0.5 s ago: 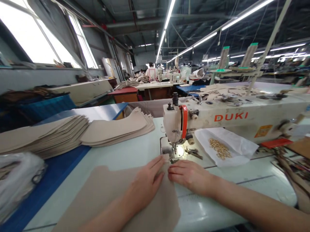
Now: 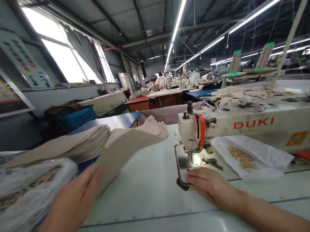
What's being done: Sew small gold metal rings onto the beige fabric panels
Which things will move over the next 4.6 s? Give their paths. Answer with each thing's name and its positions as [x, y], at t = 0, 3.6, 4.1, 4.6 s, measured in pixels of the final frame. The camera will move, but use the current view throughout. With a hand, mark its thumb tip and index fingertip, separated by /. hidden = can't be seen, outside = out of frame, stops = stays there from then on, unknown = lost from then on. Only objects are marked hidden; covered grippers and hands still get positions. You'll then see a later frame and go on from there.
beige fabric panel: [116, 151] [134, 135] stops
beige fabric panel: [58, 146] [160, 193] [158, 193] [148, 172]
left hand: [104, 176]/[114, 163] [1, 204]/outside outside [177, 186]/[172, 183]
right hand: [193, 185]/[186, 182] [197, 197]/[181, 197] [196, 198]/[180, 196] [194, 199]/[181, 179]

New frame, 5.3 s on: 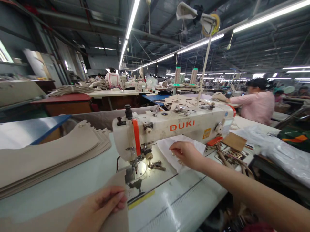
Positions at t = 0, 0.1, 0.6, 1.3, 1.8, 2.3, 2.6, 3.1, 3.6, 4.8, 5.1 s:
small beige fabric strip: [124, 192] [125, 191] [124, 190] [125, 197] [118, 196] [121, 195] [123, 201] [116, 199] [117, 205] [121, 199] [120, 199]
small gold metal ring: hidden hidden hidden [159, 170] [123, 195] [126, 192] [126, 200] [121, 197] [120, 202] [123, 202] [122, 199]
left hand: [125, 193]/[126, 196] [125, 195]/[125, 197] [126, 192]/[127, 196] [125, 196]/[129, 200] [117, 201]/[120, 205] [119, 200]/[120, 208] [121, 205]/[122, 214] [115, 192]/[118, 194] [123, 202]/[119, 205] [121, 200]/[114, 201] [118, 202]/[113, 205]
right hand: [173, 152]/[169, 154] [177, 150]/[177, 154] [174, 156]/[173, 157] [158, 167]/[160, 168] [121, 196]/[127, 192] [127, 193]/[128, 195] [129, 201]/[127, 202] [117, 198]/[126, 194] [117, 202]/[125, 200] [126, 199]/[126, 205] [123, 200]/[125, 198]

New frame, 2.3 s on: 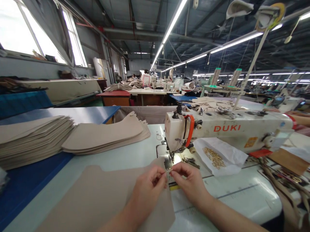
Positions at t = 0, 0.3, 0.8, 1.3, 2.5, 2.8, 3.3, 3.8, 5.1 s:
small beige fabric strip: [167, 172] [168, 178] [164, 174] [165, 179] [167, 176] [166, 175] [168, 174] [167, 175] [168, 172]
small gold metal ring: [170, 171] [170, 178] [168, 173] [168, 177] [169, 178] [168, 176] [169, 176] [168, 177] hidden
left hand: [166, 176]/[166, 182] [167, 180]/[168, 187] [164, 168]/[164, 172] [170, 178]/[165, 180] [168, 176]/[162, 175] [165, 177]/[162, 178] [167, 175]/[167, 179] [167, 177]/[167, 180] [168, 173]/[168, 179]
right hand: [172, 172]/[171, 175] [173, 180]/[172, 180] [167, 173]/[170, 173] [167, 176]/[170, 177] [170, 177]/[171, 181] [169, 177]/[169, 176] [170, 177]/[169, 179] [171, 176]/[167, 180] [169, 175]/[170, 177]

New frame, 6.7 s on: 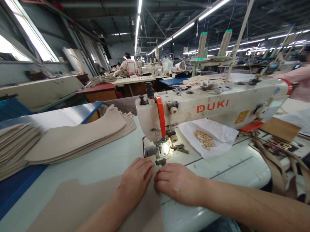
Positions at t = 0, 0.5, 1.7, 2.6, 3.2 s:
beige fabric panel: [92, 208] [92, 209] [112, 188] [111, 183] [110, 187]
left hand: [152, 165]/[155, 169] [152, 167]/[155, 170] [158, 151]/[162, 154] [158, 151]/[160, 152] [157, 156]/[160, 153]
right hand: [157, 191]/[160, 192] [156, 186]/[159, 186] [164, 164]/[164, 163] [163, 162]/[164, 161] [164, 169]/[164, 168]

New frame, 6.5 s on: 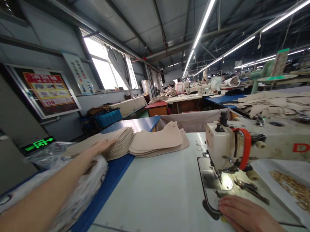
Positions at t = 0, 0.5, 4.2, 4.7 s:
beige fabric panel: [92, 141] [95, 131] [159, 202] [159, 202]
left hand: [116, 137]/[114, 135] [98, 131]/[96, 136] [219, 194]/[211, 188] [218, 196]/[214, 190]

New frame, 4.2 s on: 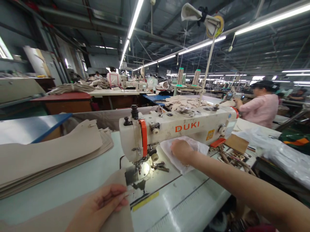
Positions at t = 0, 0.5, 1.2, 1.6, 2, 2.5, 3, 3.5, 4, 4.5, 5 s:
small beige fabric strip: [128, 193] [129, 193] [125, 200] [125, 198] [125, 203] [119, 201] [120, 207] [120, 211] [124, 198] [121, 201] [124, 201]
small gold metal ring: hidden [163, 169] [132, 195] [129, 196] [127, 205] [122, 199] [124, 203] [121, 211] [124, 201] [120, 206] [125, 203]
left hand: [129, 197]/[126, 193] [128, 200]/[128, 194] [122, 202]/[122, 200] [124, 202]/[122, 201] [126, 205]/[125, 197] [121, 196]/[121, 196] [127, 204]/[124, 203] [119, 214]/[120, 213] [124, 204]/[119, 207] [119, 207]/[120, 208] [123, 203]/[124, 208]

